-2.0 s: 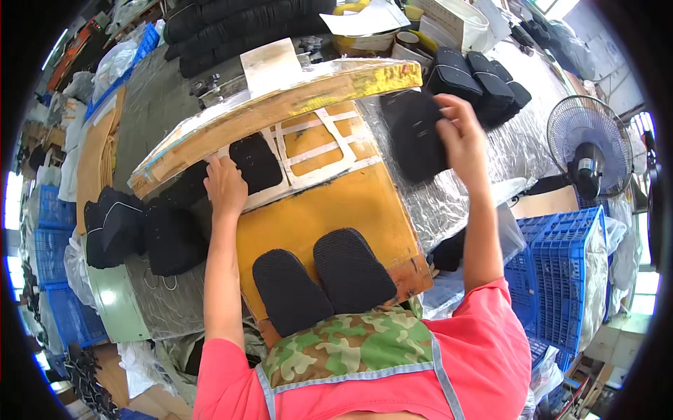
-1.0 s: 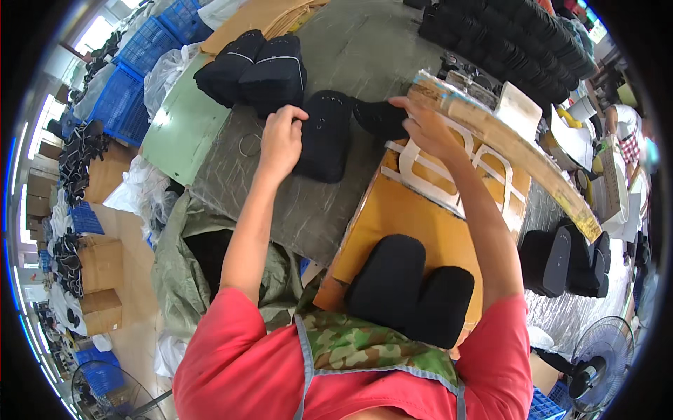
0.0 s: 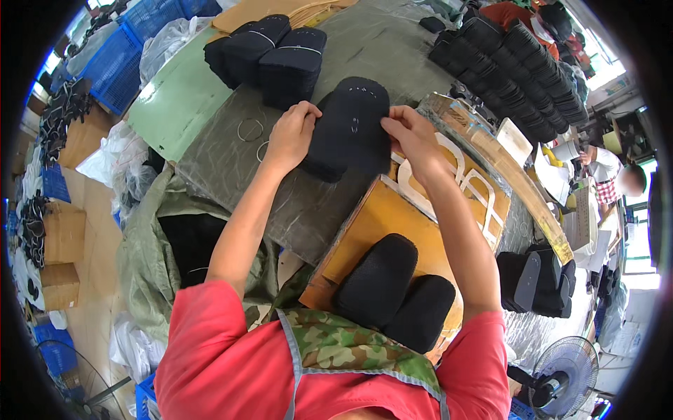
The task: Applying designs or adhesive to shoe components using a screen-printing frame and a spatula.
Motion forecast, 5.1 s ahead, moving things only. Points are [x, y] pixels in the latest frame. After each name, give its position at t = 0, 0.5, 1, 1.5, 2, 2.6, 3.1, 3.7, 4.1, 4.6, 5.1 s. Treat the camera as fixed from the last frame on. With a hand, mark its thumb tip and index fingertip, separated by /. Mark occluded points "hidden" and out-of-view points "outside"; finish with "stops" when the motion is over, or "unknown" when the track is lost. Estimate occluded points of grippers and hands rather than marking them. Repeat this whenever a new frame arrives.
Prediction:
black fabric shoe piece: [353, 124] [335, 129] [335, 131] [333, 125] stops
black fabric shoe piece: [423, 313] [423, 313] [423, 313] [423, 313] [426, 313] [475, 222] [472, 204] [474, 206] [476, 207] stops
black fabric shoe piece: [379, 280] [379, 280] [379, 280] [379, 280] [378, 278] [387, 280] [437, 176] [439, 179] [438, 181] [440, 181] [449, 182]
left hand: [311, 114]/[314, 114] [315, 115]/[313, 105] [308, 120]/[305, 105] [355, 243]/[367, 225] [370, 267]/[391, 230] [378, 252]/[403, 227] [431, 154]/[446, 142] [439, 181]/[444, 155] [446, 186]/[458, 166] [443, 180]/[453, 157] [429, 157]/[434, 135]
right hand: [381, 123]/[379, 122] [355, 121]/[372, 107] [332, 137]/[342, 150] [449, 268]/[458, 236] [434, 314]/[449, 290] [495, 211]/[498, 202] [456, 197]/[474, 180] [456, 200]/[476, 185] [446, 203]/[470, 180] [449, 201]/[473, 181] [462, 203]/[474, 191]

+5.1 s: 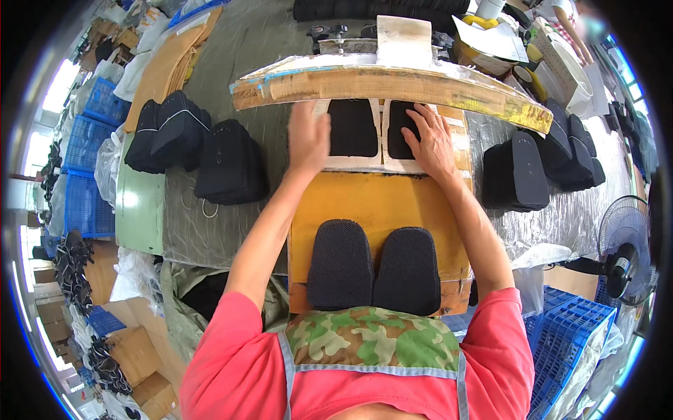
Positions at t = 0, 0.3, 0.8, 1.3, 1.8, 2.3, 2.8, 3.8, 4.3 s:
wooden screen-printing frame: [391, 82] [393, 77] [388, 126] [388, 123] [382, 123] [375, 123] [390, 81] [399, 80] [399, 80]
flat ink spatula: [404, 40] [404, 40] [407, 62] [417, 83] [343, 84] [378, 103] [396, 40] stops
black fabric shoe piece: [408, 128] [409, 131] [409, 131] [409, 131] [409, 131] [409, 131] [409, 131] [535, 170] [531, 172]
black fabric shoe piece: [352, 128] [352, 128] [352, 128] [352, 128] [352, 128] [352, 128] [352, 128] [357, 127] [206, 171]
left hand: [328, 116]/[318, 93] [227, 102]/[239, 66] [309, 178]/[308, 175] [308, 176]/[307, 174] [307, 179]/[306, 175] [304, 180]/[304, 176] [263, 100]/[262, 69] [326, 119]/[325, 113] [187, 178]/[179, 164]
right hand: [405, 131]/[410, 111] [425, 159]/[422, 141] [415, 67]/[413, 44] [428, 82]/[423, 76] [358, 90]/[362, 81] [398, 105]/[389, 94] [501, 182]/[493, 178] [552, 163]/[559, 145] [514, 150]/[526, 125]

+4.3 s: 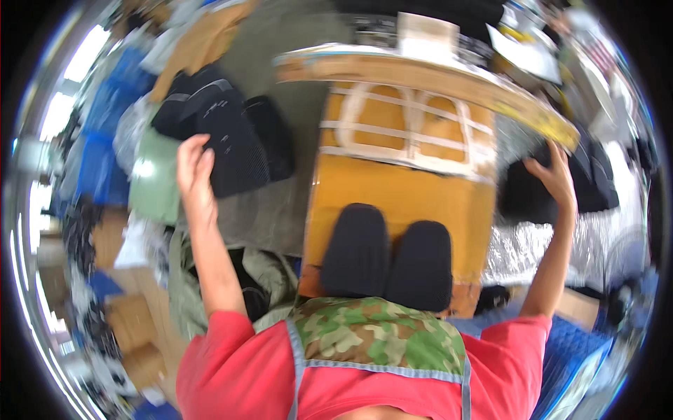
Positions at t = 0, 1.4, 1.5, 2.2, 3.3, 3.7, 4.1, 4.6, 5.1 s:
black fabric shoe piece: [231, 145] [251, 136] stops
black fabric shoe piece: [421, 265] [449, 134] [445, 133] [435, 129] stops
black fabric shoe piece: [355, 250] [365, 254] [362, 254] [349, 209] [381, 123] stops
left hand: [209, 153]/[203, 138] [349, 243]/[361, 210] [350, 242]/[362, 209] [337, 190]/[346, 168] [389, 121]/[388, 97] [399, 126]/[401, 96] [404, 133]/[396, 96] [399, 145]/[394, 106] [346, 109]/[328, 83]
right hand: [532, 161]/[546, 137] [457, 112]/[459, 102] [455, 108]/[458, 98] [413, 131]/[426, 99] [409, 145]/[428, 104] [410, 148]/[429, 104] [411, 148]/[429, 105] [416, 138]/[430, 108] [437, 155]/[442, 132]

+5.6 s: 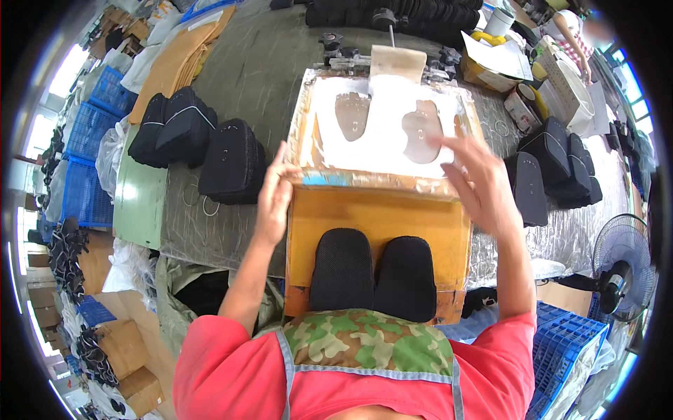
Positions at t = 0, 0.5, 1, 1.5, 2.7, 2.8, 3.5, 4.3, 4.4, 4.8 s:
wooden screen-printing frame: [385, 131] [374, 128] [378, 130] [387, 134] [410, 95] stops
flat ink spatula: [397, 67] [361, 153] [371, 158] [422, 167] [422, 55] stops
black fabric shoe piece: hidden hidden hidden hidden [422, 146] [416, 145] [525, 184] [533, 189] stops
black fabric shoe piece: hidden hidden hidden hidden [362, 136] [353, 137] [283, 166] [238, 154] [236, 154] [233, 156]
left hand: [286, 181]/[298, 170] [305, 192]/[303, 186] [306, 192]/[307, 185] [305, 190]/[305, 184] [336, 126]/[337, 110] [330, 130]/[333, 109] [252, 165]/[251, 151] [214, 153]/[220, 145] [211, 157]/[216, 145] [297, 224]/[302, 206]
right hand: [446, 170]/[438, 139] [388, 152]/[381, 143] [395, 153]/[386, 144] [440, 167]/[433, 158] [433, 138]/[436, 131] [431, 136]/[435, 129] [542, 177]/[548, 166] [429, 270]/[439, 220] [421, 266]/[422, 228] [426, 272]/[427, 244]

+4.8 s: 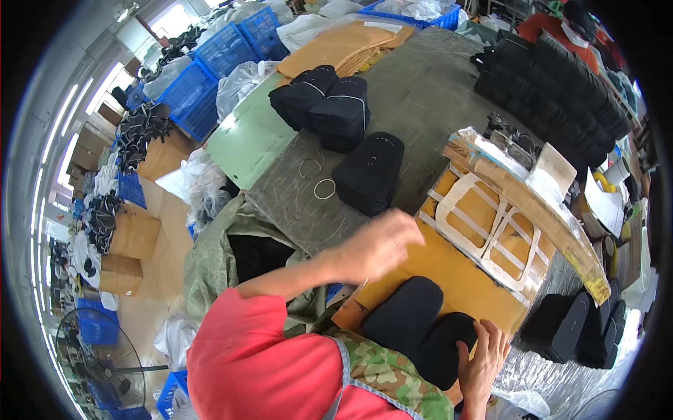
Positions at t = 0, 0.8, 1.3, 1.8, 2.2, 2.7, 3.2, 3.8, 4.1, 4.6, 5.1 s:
wooden screen-printing frame: [536, 205] [536, 205] [536, 205] [536, 205] [536, 205] [536, 205] [536, 205] [552, 217] [526, 230] [504, 224] [507, 224]
flat ink spatula: [552, 173] [552, 173] [552, 173] [552, 173] [552, 173] [552, 173] [552, 173] [552, 173] [552, 173] [519, 232] [486, 179]
black fabric shoe piece: [446, 349] [512, 248] [511, 245] [509, 244] [508, 242] [509, 241] [512, 239] [517, 242] hidden hidden hidden
black fabric shoe piece: [404, 314] [406, 314] [429, 285] [472, 212] [475, 213] [478, 214] stops
left hand: [403, 254]/[418, 243] [400, 298]/[419, 294] [420, 264]/[436, 257] [481, 196]/[487, 181] [481, 217]/[486, 189] [488, 216]/[499, 195] [484, 213]/[494, 189] [433, 139]/[449, 117] [413, 199]/[431, 192] [414, 228]/[420, 223] [419, 231]/[425, 224]
right hand: [463, 349]/[480, 326] [525, 227]/[534, 218] [500, 235]/[520, 216] [485, 248]/[515, 215] [498, 235]/[520, 218] [490, 241]/[521, 217] [494, 239]/[520, 218] [507, 271]/[518, 252] [500, 314]/[502, 293] [527, 240]/[529, 233] [499, 190]/[495, 182]

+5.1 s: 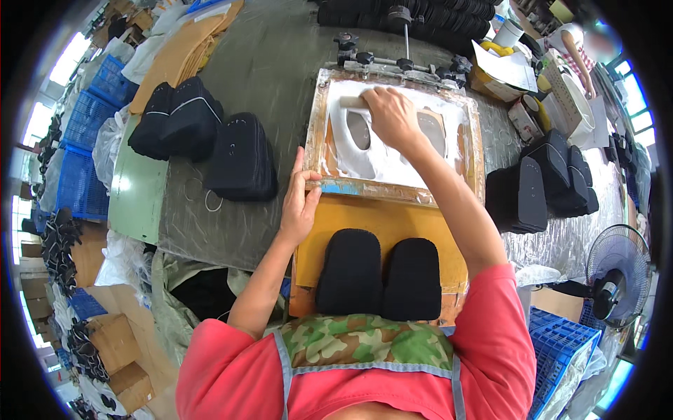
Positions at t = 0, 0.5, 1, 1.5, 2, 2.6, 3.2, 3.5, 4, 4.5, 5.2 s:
wooden screen-printing frame: [395, 136] [408, 136] [442, 108] [417, 100] stops
flat ink spatula: [355, 103] [408, 74] [411, 57] stops
black fabric shoe piece: hidden hidden [429, 149] [430, 151] [525, 192] [538, 190] [531, 196] stops
black fabric shoe piece: [368, 138] [368, 138] [368, 138] [357, 139] [333, 158] [228, 154] [241, 155] stops
black fabric shoe piece: [411, 278] [411, 278] [411, 278] [411, 278] [411, 278] [411, 278] [412, 281] [410, 277] [425, 150] [416, 151] [414, 151]
black fabric shoe piece: [349, 272] [349, 272] [349, 272] [349, 272] [349, 272] [349, 272] [349, 272] [349, 272] [355, 274] [350, 268] [363, 142]
left hand: [314, 190]/[316, 181] [304, 178]/[309, 168] [252, 94]/[248, 60] [330, 134]/[329, 125] [298, 157]/[298, 146] [203, 159]/[206, 150] [211, 156]/[215, 144] [310, 233]/[320, 209] [344, 263]/[357, 247] [336, 249]/[345, 237] [366, 129]/[365, 107]
right hand: [375, 106]/[367, 101] [430, 64]/[422, 52] [449, 162]/[439, 151] [448, 156]/[451, 145] [538, 186]/[543, 172] [516, 171]/[529, 150] [426, 271]/[426, 234] [425, 269]/[425, 239] [439, 132]/[442, 122] [404, 144]/[417, 117] [392, 173]/[406, 121]

